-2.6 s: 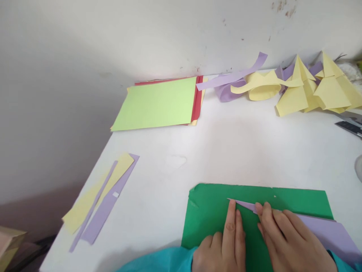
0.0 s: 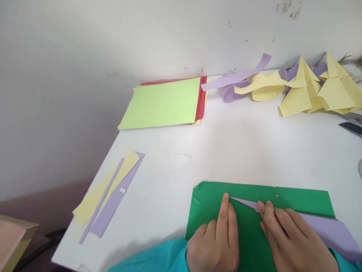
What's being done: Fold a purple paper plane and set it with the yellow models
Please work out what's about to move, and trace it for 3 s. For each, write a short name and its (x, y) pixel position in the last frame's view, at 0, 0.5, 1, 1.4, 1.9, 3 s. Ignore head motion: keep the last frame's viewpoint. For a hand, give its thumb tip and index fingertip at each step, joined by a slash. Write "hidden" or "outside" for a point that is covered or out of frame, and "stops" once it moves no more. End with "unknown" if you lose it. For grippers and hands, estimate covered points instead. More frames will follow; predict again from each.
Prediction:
purple folded paper plane: (298, 221) (298, 219) (298, 220) (300, 221) (295, 223) (282, 220)
left hand: (228, 223)/(229, 206) (236, 228)/(237, 215) (233, 226)/(233, 216) (235, 227)/(238, 211) (258, 211)/(261, 205) (258, 218)/(261, 211)
right hand: (270, 231)/(257, 208) (270, 232)/(257, 208) (269, 231)/(257, 207) (270, 230)/(256, 207) (267, 220)/(258, 206) (272, 233)/(270, 211)

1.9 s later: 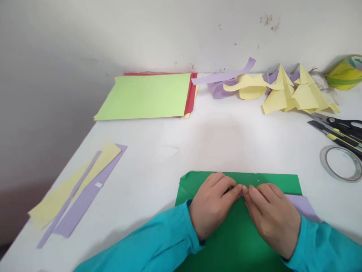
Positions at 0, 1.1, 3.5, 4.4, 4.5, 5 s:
purple folded paper plane: (270, 200) (260, 199) (259, 198) (261, 196) (261, 195) (255, 198)
left hand: (240, 193)/(243, 189) (240, 198)/(243, 194) (248, 223)/(253, 204) (249, 227)/(254, 203) (250, 228)/(254, 203) (236, 197)/(247, 185)
right hand: (248, 201)/(241, 191) (252, 211)/(251, 194) (261, 199)/(258, 197) (269, 198)/(263, 198) (269, 195)/(264, 196) (258, 196)/(256, 197)

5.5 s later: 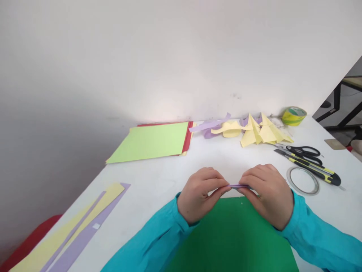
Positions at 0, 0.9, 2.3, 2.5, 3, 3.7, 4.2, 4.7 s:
purple folded paper plane: (242, 187) (237, 182) (234, 181) stops
left hand: (229, 187)/(232, 188) (229, 184)/(228, 184) (216, 168)/(216, 168) (213, 167)/(212, 166) (209, 164)/(211, 170) (211, 167)/(211, 163) (209, 164)/(211, 167) (222, 178)/(222, 171)
right hand: (240, 184)/(240, 186) (236, 181)/(236, 185) stops

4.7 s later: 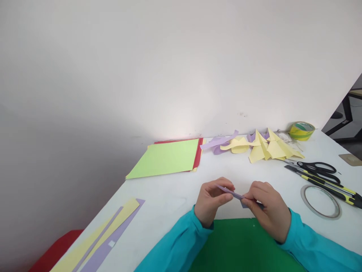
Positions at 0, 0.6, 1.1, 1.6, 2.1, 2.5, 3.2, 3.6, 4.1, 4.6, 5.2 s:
purple folded paper plane: (243, 199) (241, 200) (240, 201) (237, 203) (232, 199) (228, 194) (229, 186) (232, 187) (241, 209) (249, 236) (247, 236)
left hand: (233, 196)/(233, 188) (237, 200)/(238, 195) (235, 199)/(237, 196) (243, 208)/(246, 201) (237, 203)/(238, 200) (226, 192)/(227, 191) (222, 175)/(223, 178) (214, 170)/(226, 180) (233, 206)/(234, 223) (259, 271)/outside (266, 249)/(269, 254)
right hand: (245, 198)/(246, 206) (244, 200)/(244, 206) (240, 203)/(242, 203) (244, 201)/(246, 208) (243, 202)/(242, 204) (244, 199)/(241, 202) (248, 184)/(250, 196) (249, 185)/(253, 190) (254, 202)/(261, 208) (261, 228)/(269, 233) (282, 266)/(279, 253)

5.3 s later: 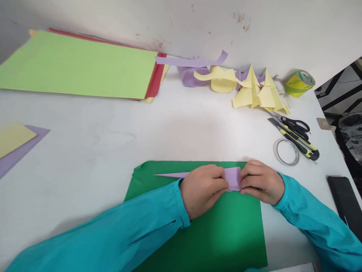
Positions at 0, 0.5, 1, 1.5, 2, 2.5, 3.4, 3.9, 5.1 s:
left hand: (229, 187)/(229, 191) (229, 189)/(229, 195) (228, 191)/(228, 198) (227, 192)/(227, 197) (227, 192)/(226, 198) (226, 195)/(229, 194) (226, 195)/(229, 193) (228, 193)/(226, 196) (226, 197)/(231, 199)
right hand: (242, 195)/(241, 190) (239, 199)/(233, 192) (234, 189)/(233, 188) (234, 188)/(234, 189) (233, 185)/(236, 186) (233, 184)/(238, 186) (233, 185)/(237, 184) (232, 185)/(237, 185) (244, 183)/(246, 185)

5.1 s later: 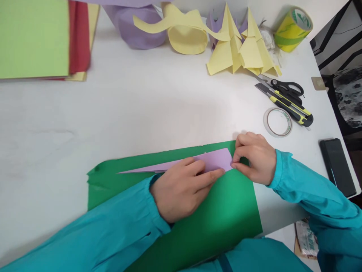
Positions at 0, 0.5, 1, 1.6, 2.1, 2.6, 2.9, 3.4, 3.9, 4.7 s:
purple folded paper plane: (189, 163) (189, 163) (187, 162) (188, 164) (188, 164) (188, 164) (197, 165) (195, 163) (199, 155) (219, 140)
left hand: (212, 183)/(219, 183) (213, 186)/(216, 184) (215, 187)/(221, 183) (213, 189)/(221, 180) (213, 195)/(221, 181) (216, 192)/(223, 179) (192, 180)/(203, 175) (187, 169)/(195, 163) (174, 162)/(192, 145) (178, 161)/(200, 145)
right hand: (232, 164)/(235, 165) (233, 162)/(238, 159) (224, 170)/(235, 156) (230, 167)/(237, 156) (231, 167)/(238, 156) (227, 170)/(237, 156) (230, 166)/(240, 157) (221, 180)/(221, 168) (238, 144)/(243, 143) (231, 160)/(228, 150)

